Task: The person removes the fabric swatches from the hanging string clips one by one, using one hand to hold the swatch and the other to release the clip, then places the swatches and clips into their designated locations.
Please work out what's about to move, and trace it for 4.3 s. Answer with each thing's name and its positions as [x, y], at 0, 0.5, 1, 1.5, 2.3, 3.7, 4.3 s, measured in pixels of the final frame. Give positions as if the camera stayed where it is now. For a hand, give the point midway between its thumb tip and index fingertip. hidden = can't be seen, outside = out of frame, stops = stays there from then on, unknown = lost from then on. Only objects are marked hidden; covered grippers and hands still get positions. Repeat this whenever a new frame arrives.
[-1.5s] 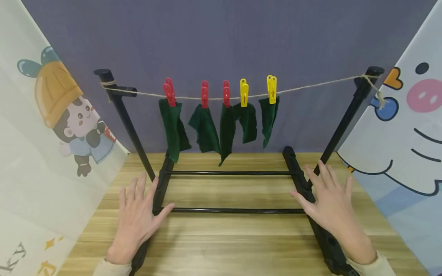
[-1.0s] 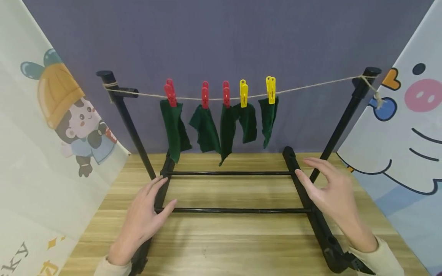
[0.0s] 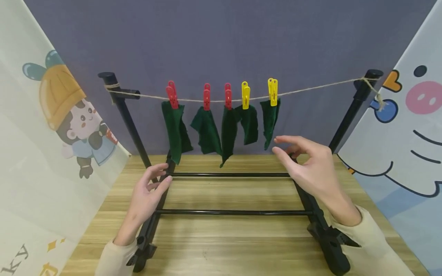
left hand: [169, 171] [169, 160] [168, 151] [169, 143] [173, 126] [175, 111] [173, 111]
right hand: [278, 148] [265, 139] [255, 129] [238, 121] [205, 104] [166, 83] [166, 92]

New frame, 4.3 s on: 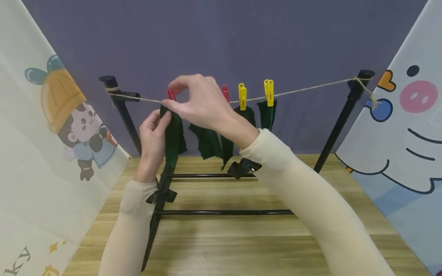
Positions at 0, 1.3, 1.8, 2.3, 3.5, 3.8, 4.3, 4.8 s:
long dark green fabric swatch: [175, 136] [173, 134] [172, 134] [170, 136] [170, 141] [170, 142] [169, 145] [169, 147]
red plastic clothespin: [172, 97] [178, 96] [182, 90] [184, 91] [196, 103] [200, 106] [206, 111] [210, 117]
left hand: [172, 113] [171, 109] [171, 111] [167, 114] [167, 120] [168, 122] [167, 125] [167, 128]
right hand: [165, 94] [178, 90] [183, 85] [186, 87] [199, 105] [204, 108] [211, 113] [216, 118]

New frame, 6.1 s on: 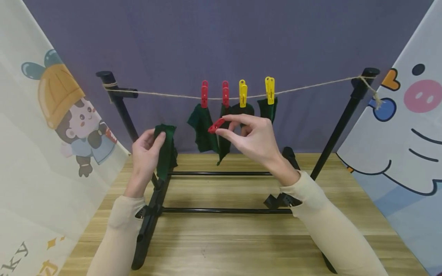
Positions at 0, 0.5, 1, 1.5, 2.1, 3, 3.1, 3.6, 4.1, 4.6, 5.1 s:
long dark green fabric swatch: [166, 153] [167, 154] [168, 155] [168, 158] [168, 165] [171, 179] [171, 180] [170, 188] [172, 197] [173, 208] [168, 218]
red plastic clothespin: [216, 126] [218, 128] [220, 132] [222, 137] [228, 145] [243, 156] [245, 157] [253, 162] [258, 172] [261, 183] [269, 196]
left hand: [164, 132] [165, 134] [167, 136] [166, 141] [168, 149] [172, 161] [174, 162] [174, 169] [177, 178] [181, 187] [177, 197]
right hand: [222, 127] [224, 130] [226, 134] [229, 139] [235, 149] [250, 160] [253, 161] [262, 165] [268, 174] [271, 184] [276, 196]

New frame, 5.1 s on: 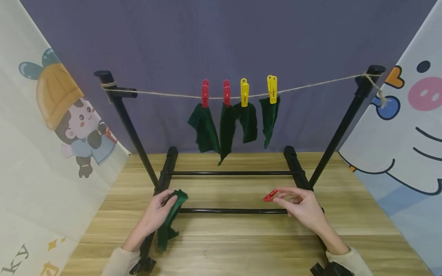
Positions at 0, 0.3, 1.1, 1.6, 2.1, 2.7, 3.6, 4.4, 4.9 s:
long dark green fabric swatch: [169, 219] [167, 228] [166, 240] [166, 244] stops
red plastic clothespin: [271, 196] [276, 201] [284, 217] [281, 224] stops
left hand: [178, 197] [178, 206] [181, 216] [182, 222] [179, 224] [177, 225] [178, 207] [184, 193] [185, 184]
right hand: [278, 196] [285, 201] [291, 218] [290, 228] [288, 232] [288, 225] [285, 208] [279, 195] [271, 187]

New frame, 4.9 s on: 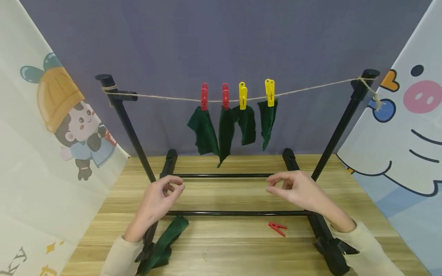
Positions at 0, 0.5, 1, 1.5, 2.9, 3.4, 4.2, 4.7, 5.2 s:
left hand: [185, 186] [190, 174] [194, 162] [197, 151] [203, 131] [205, 127] [206, 126] [205, 125] [203, 124]
right hand: [270, 188] [263, 178] [254, 164] [244, 147] [214, 106] [206, 89] [199, 95] [202, 99] [203, 97]

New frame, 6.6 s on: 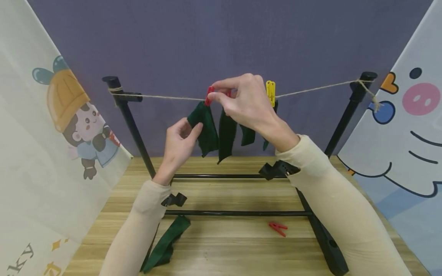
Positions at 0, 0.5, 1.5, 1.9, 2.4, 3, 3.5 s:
wide dark green fabric swatch: [206, 129] [206, 129] [201, 134] [200, 134] [200, 136] [200, 138] [198, 141]
red plastic clothespin: [209, 96] [210, 95] [213, 89] [215, 89] [220, 93] [223, 99] [225, 110]
left hand: [203, 125] [202, 124] [199, 128] [198, 129] [198, 133] [197, 134] [194, 137]
right hand: [210, 92] [213, 89] [217, 84] [219, 87] [223, 92] [230, 100] [232, 112]

